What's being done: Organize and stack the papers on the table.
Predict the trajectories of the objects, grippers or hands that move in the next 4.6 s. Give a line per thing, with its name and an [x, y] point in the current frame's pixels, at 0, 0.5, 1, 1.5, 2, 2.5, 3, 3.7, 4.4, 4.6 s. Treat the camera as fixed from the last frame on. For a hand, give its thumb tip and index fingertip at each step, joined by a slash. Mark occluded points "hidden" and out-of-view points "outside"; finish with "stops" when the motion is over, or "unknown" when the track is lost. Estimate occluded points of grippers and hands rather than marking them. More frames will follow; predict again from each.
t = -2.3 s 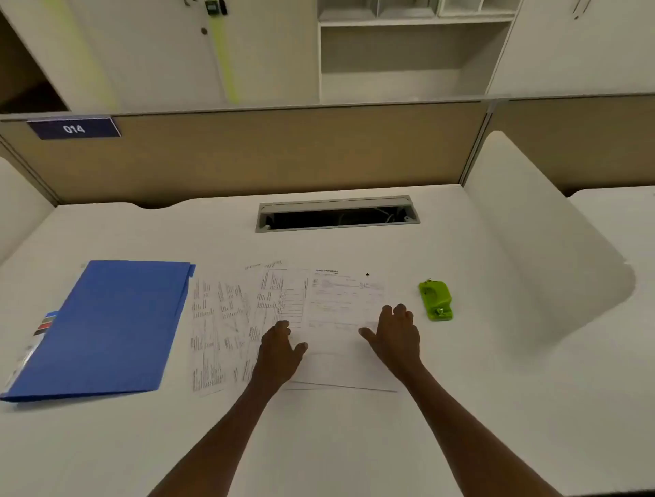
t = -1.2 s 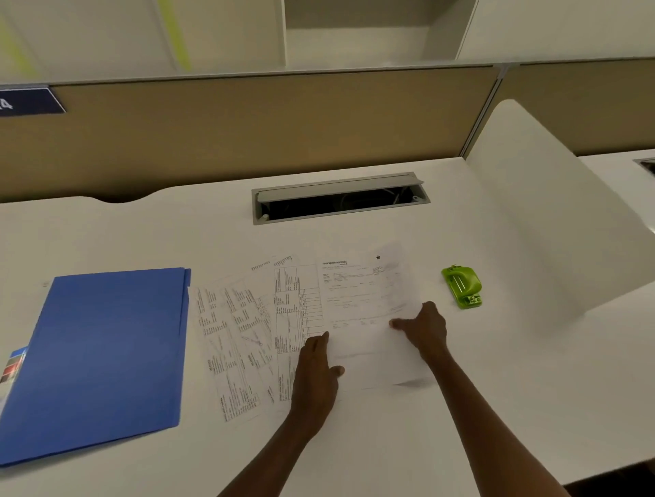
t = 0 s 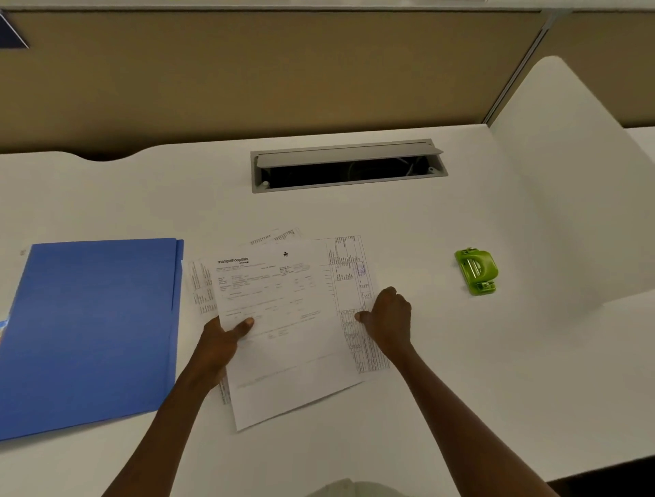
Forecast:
white letterhead sheet: [283, 326] [285, 326] [276, 307] hidden hidden hidden hidden hidden hidden hidden
printed form sheet: [346, 302] [346, 293] [366, 230] [304, 297] [272, 309] [244, 319] [259, 313] [249, 363] hidden hidden
printed form sheet: [250, 304] [250, 304] [250, 304] [250, 304] [286, 299] [322, 295] [353, 286] [297, 295] [281, 302] [270, 306]
printed form sheet: [216, 326] [216, 326] [216, 326] [216, 326] [216, 326] [216, 326] [216, 326] [216, 326] [216, 326] [334, 284]
left hand: [251, 318]/[240, 300] [252, 318]/[241, 303] [246, 295]/[238, 280] [263, 294]/[269, 299] [234, 307]/[233, 291] [203, 319]/[206, 306] [222, 311]/[220, 296] [249, 293]/[257, 289] [246, 296]/[249, 284] [232, 302]/[235, 288]
right hand: [356, 313]/[380, 304] [364, 311]/[372, 305] [416, 229]/[415, 229] [347, 297]/[356, 280] [335, 292]/[343, 276] [329, 306]/[367, 282] [391, 276]/[401, 275] [354, 284]/[359, 280] [334, 292]/[336, 292] [333, 305]/[357, 291]

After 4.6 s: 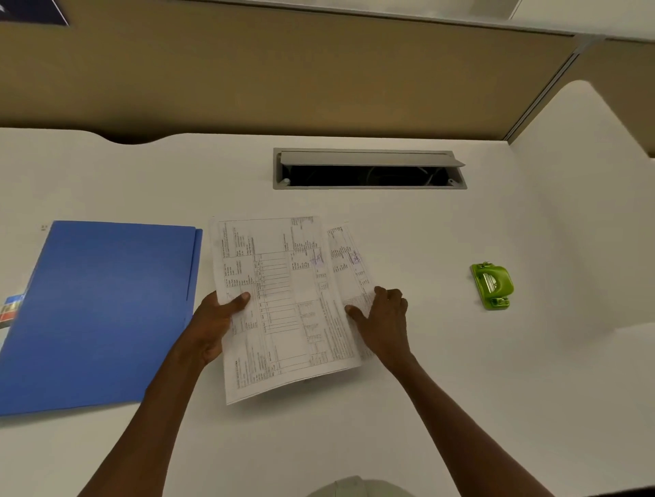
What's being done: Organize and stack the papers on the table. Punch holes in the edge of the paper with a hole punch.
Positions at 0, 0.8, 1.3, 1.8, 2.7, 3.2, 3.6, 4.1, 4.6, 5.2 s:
printed form sheet: [283, 303] [264, 307] [263, 300] hidden hidden hidden hidden hidden hidden hidden
printed form sheet: [348, 287] [345, 293] [360, 247] [319, 285] hidden hidden hidden hidden hidden hidden
stack of printed papers: hidden hidden hidden hidden [368, 246] [374, 244] [380, 246] [405, 300] [428, 309] [438, 305]
left hand: [250, 295]/[253, 282] [230, 302]/[231, 288] [229, 290]/[229, 277] [278, 287]/[285, 288] [330, 258]/[326, 247] [349, 274]/[343, 262] [360, 275]/[355, 265] [389, 308]/[384, 302] [395, 301]/[393, 296] [404, 303]/[403, 296]
right hand: [348, 307]/[373, 296] [349, 313]/[378, 299] [419, 251]/[420, 250] [359, 286]/[377, 280] [398, 267]/[407, 250] [397, 283]/[410, 262] [414, 281]/[420, 265] [463, 303]/[464, 287] [509, 303]/[503, 300] [506, 285]/[506, 295]

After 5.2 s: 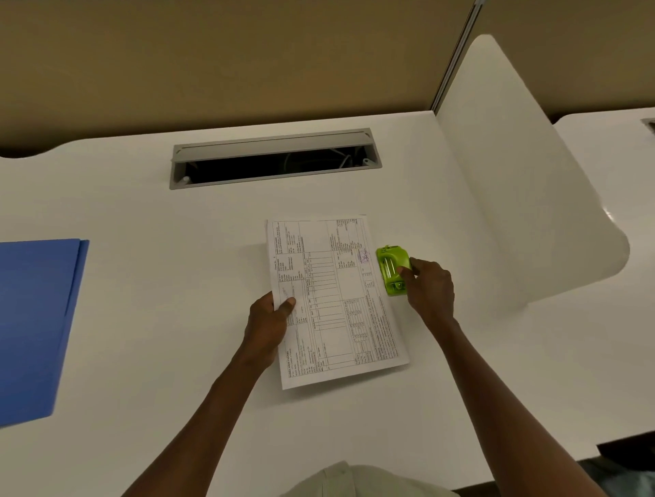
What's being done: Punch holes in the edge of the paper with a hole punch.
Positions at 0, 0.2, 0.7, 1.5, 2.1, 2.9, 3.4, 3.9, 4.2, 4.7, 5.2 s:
stack of printed papers: [331, 297] [333, 298] [344, 296] [345, 293] [344, 291] [346, 292] [345, 292] [345, 292] [346, 294] [341, 293] [314, 299]
left hand: [291, 299]/[294, 291] [296, 298]/[298, 291] [309, 297]/[310, 289] [309, 293]/[311, 286] [308, 290]/[309, 285] [310, 289]/[311, 283] [309, 289]/[311, 282] [310, 288]/[311, 281] [310, 290]/[311, 282] [304, 293]/[306, 285] [276, 305]/[278, 297]
right hand: [404, 269]/[407, 279] [404, 269]/[408, 281] [405, 271]/[407, 283] [401, 262]/[408, 276] [403, 262]/[408, 278] [398, 266]/[416, 263] [395, 267]/[425, 269] [396, 266]/[415, 263] [403, 266]/[411, 265] stops

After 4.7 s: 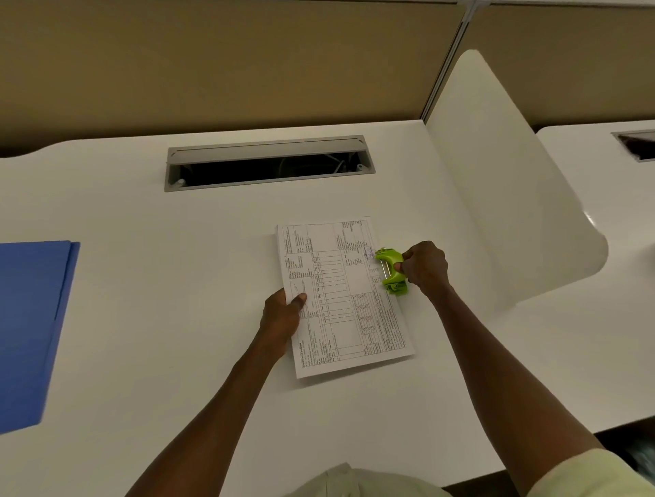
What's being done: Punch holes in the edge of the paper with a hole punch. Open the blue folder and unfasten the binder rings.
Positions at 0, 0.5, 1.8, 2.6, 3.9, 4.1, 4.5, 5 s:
stack of printed papers: [339, 294] [312, 300] [221, 310] stops
blue ring binder: [29, 332] [29, 332] [29, 332] [29, 332] [133, 305] [139, 307] [144, 304] [95, 316]
left hand: [302, 294]/[303, 287] [275, 307]/[276, 298] [161, 316]/[154, 306] outside outside outside outside outside
right hand: [396, 266]/[402, 263] [392, 268]/[401, 265] [242, 314]/[243, 279] [195, 345]/[197, 316] [85, 361]/[102, 336] [104, 358]/[113, 332] [130, 353]/[132, 317] [94, 361]/[100, 354]

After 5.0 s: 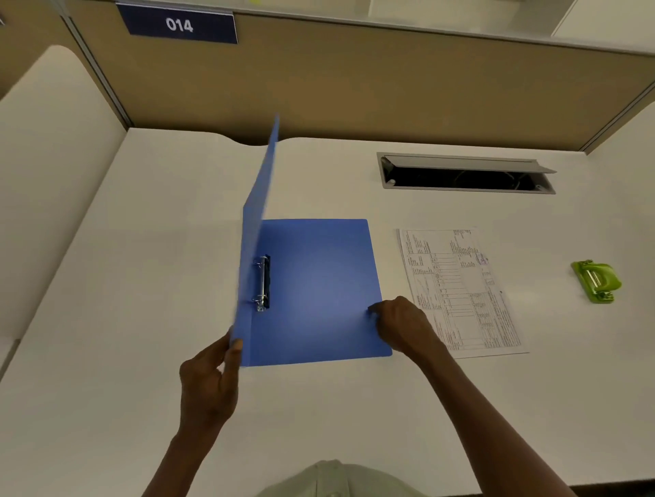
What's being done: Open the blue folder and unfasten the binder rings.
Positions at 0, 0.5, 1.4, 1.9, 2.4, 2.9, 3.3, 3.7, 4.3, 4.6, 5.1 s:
blue ring binder: [287, 287] [238, 293] [234, 292] [237, 294] [238, 294] [238, 293] [238, 293] [239, 292] stops
left hand: [236, 338]/[242, 357] [173, 349]/[198, 374] [279, 330]/[261, 312] [279, 328]/[262, 311] [265, 311]/[264, 312] [269, 307]/[267, 311] [256, 306]/[268, 322] [260, 308]/[250, 301] [250, 300]/[250, 296] stops
right hand: [384, 316]/[374, 312] [354, 335]/[369, 320] [290, 305]/[290, 265] [293, 276]/[272, 252] [292, 278]/[271, 258] [290, 279]/[269, 256] [287, 282]/[269, 248] [294, 292]/[265, 283] [294, 299]/[267, 293] stops

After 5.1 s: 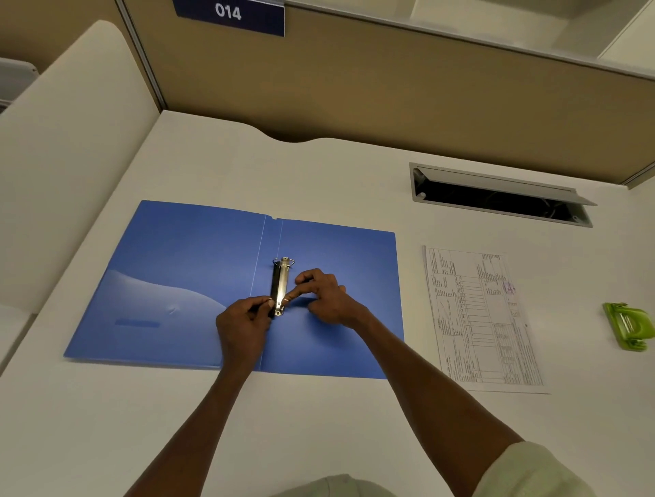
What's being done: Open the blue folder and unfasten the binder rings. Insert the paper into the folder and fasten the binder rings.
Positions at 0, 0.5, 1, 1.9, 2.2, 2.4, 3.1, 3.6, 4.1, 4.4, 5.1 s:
stack of printed papers: [482, 316] [482, 316] [482, 316] [481, 317] [479, 316] [478, 314] [493, 305] [535, 266] [542, 252] [567, 274] [554, 269]
left hand: [266, 301]/[265, 299] [271, 305]/[258, 291] [401, 306]/[399, 295] [465, 306]/[445, 311] [466, 319]/[432, 306] [457, 327]/[429, 307] [468, 318]/[420, 297] [513, 299]/[497, 288] [490, 246]/[489, 240] [524, 233]/[543, 225] [484, 272]/[483, 264]
right hand: [315, 308]/[288, 300] [323, 296]/[312, 285] [446, 302]/[448, 288] [485, 328]/[528, 328] [483, 327]/[527, 325] [482, 328]/[522, 323] [530, 319]/[527, 316] [517, 310]/[504, 304] [553, 276]/[645, 248] [586, 263]/[592, 242] [583, 287]/[588, 273]

